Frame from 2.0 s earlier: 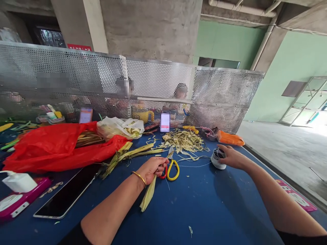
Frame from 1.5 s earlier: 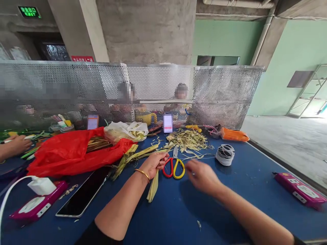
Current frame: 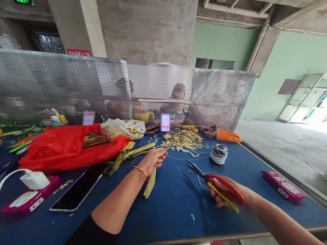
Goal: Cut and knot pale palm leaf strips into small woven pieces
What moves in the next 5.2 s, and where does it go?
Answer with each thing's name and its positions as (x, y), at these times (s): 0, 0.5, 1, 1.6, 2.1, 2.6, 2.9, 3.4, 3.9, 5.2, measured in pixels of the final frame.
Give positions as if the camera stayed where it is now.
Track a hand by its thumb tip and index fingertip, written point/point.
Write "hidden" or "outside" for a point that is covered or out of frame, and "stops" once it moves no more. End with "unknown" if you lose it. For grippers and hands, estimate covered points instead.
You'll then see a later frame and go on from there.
red and yellow handled scissors: (214, 184) (198, 168) (201, 187) (189, 184) stops
bunch of pale palm leaf strips: (152, 177) (152, 176) (145, 174) (146, 174) (147, 174) (148, 174) (150, 171) (158, 177) (158, 176) (146, 166)
short piece of thin pale thread: (174, 158) (169, 159) (165, 159) (164, 158) (163, 160) hidden hidden hidden hidden hidden
left hand: (168, 151)/(167, 155) (169, 150)/(167, 155) (163, 144)/(161, 151) (164, 145)/(162, 151) (164, 146)/(164, 151) (165, 146)/(165, 152) (167, 148)/(167, 153) (173, 153)/(174, 156) (176, 155)/(175, 161) (173, 159)/(173, 165)
right hand: (212, 178)/(208, 185) (190, 165)/(192, 169) (203, 189)/(197, 177) (203, 172)/(201, 169) (197, 148)/(197, 151) (191, 148)/(189, 148) (181, 142)/(178, 142) (176, 154)/(179, 159) (185, 146)/(188, 152) (178, 159)/(179, 166)

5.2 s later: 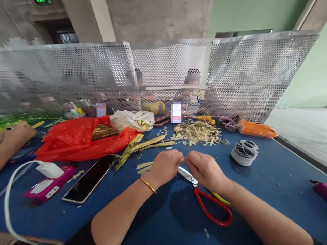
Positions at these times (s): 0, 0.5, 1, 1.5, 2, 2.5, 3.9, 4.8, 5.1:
bunch of pale palm leaf strips: (150, 166) (181, 152) (182, 150) (151, 162) (148, 170) (162, 181) (165, 184) (164, 184) (164, 180)
left hand: (182, 159)/(183, 166) (180, 150)/(183, 157) (178, 150)/(182, 157) (181, 161)/(182, 166) (177, 149)/(179, 156) (185, 155)/(187, 163) (178, 151)/(181, 158) (190, 162)/(189, 171) (185, 151)/(183, 160)
right hand: (189, 161)/(190, 169) (185, 160)/(188, 167) (183, 168)/(186, 177) (194, 154)/(200, 164) (185, 160)/(188, 169) (192, 151)/(194, 156) (187, 159)/(186, 167) (194, 151)/(196, 155) (193, 149)/(193, 153)

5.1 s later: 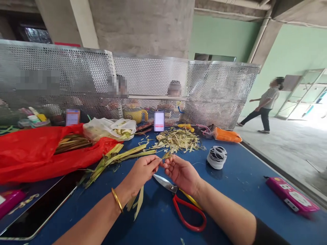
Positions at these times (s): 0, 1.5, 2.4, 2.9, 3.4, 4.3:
bunch of pale palm leaf strips: (141, 192) (156, 203) (174, 213) (168, 214) (155, 199) (153, 197)
left hand: (163, 159)/(161, 168) (170, 171)/(168, 173) (176, 178)/(171, 180) (175, 183)/(172, 184) (169, 172)/(170, 173) (166, 174)/(171, 172)
right hand: (171, 156)/(171, 161) (172, 164)/(172, 170) (177, 166)/(176, 172) (173, 165)/(172, 172) (170, 158)/(170, 165) (168, 167)/(166, 168)

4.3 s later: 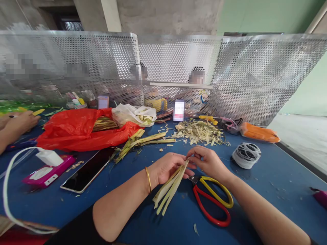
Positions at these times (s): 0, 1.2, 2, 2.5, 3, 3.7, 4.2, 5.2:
bunch of pale palm leaf strips: (174, 183) (186, 181) (185, 181) (185, 184) (187, 195) (185, 193) stops
left hand: (189, 165)/(194, 163) (190, 156)/(188, 166) (189, 155)/(184, 161) (191, 158)/(186, 160) (193, 156)/(188, 159) (184, 153)/(187, 155) (188, 157)/(187, 157) (187, 158)/(187, 160)
right hand: (190, 157)/(188, 159) (194, 147)/(200, 155) (192, 147)/(201, 157) (190, 149)/(197, 157) (186, 156)/(192, 163) (189, 155)/(186, 152) (187, 153)/(190, 160) (186, 155)/(189, 160)

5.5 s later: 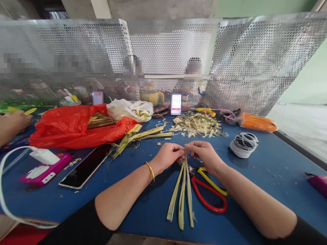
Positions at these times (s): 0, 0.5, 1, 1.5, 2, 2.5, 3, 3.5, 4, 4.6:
bunch of pale palm leaf strips: (182, 186) (182, 189) (181, 188) (180, 184) (182, 188) (168, 174) (170, 177) (170, 182) (163, 176) (170, 176)
left hand: (188, 151)/(189, 155) (187, 150)/(188, 155) (186, 148)/(185, 153) (186, 150)/(184, 149) (187, 153)/(185, 152) (182, 150)/(184, 149) (181, 147)/(183, 148) stops
right hand: (184, 145)/(188, 151) (189, 141)/(185, 140) (187, 147)/(189, 152) (186, 148)/(188, 152) (182, 152)/(183, 152) (184, 153)/(185, 152) (182, 148)/(186, 151) (184, 149)/(181, 147) (184, 148)/(185, 151) (187, 147)/(190, 150)

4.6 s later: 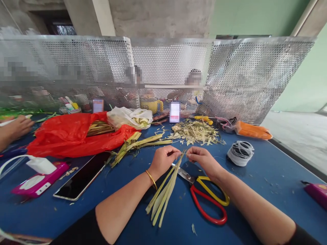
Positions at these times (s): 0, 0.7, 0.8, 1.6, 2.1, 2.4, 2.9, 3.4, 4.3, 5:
bunch of pale palm leaf strips: (169, 185) (170, 179) (171, 179) (175, 184) (172, 188) (172, 189) (174, 196) (175, 197) (171, 190) (170, 187)
left hand: (179, 153)/(181, 156) (181, 154)/(179, 158) (181, 154)/(180, 159) (180, 152)/(178, 155) (179, 154)/(178, 158) (186, 156)/(184, 161) (192, 164)/(187, 166) (188, 158)/(185, 161) (186, 159)/(182, 157) (182, 159)/(184, 158)
right hand: (186, 155)/(188, 158) (186, 152)/(187, 155) (187, 151)/(189, 155) (185, 153)/(188, 157) (183, 156)/(187, 160) (183, 156)/(184, 155) (185, 154)/(184, 151) (187, 159)/(182, 156) (186, 153)/(189, 158) (185, 158)/(183, 153)

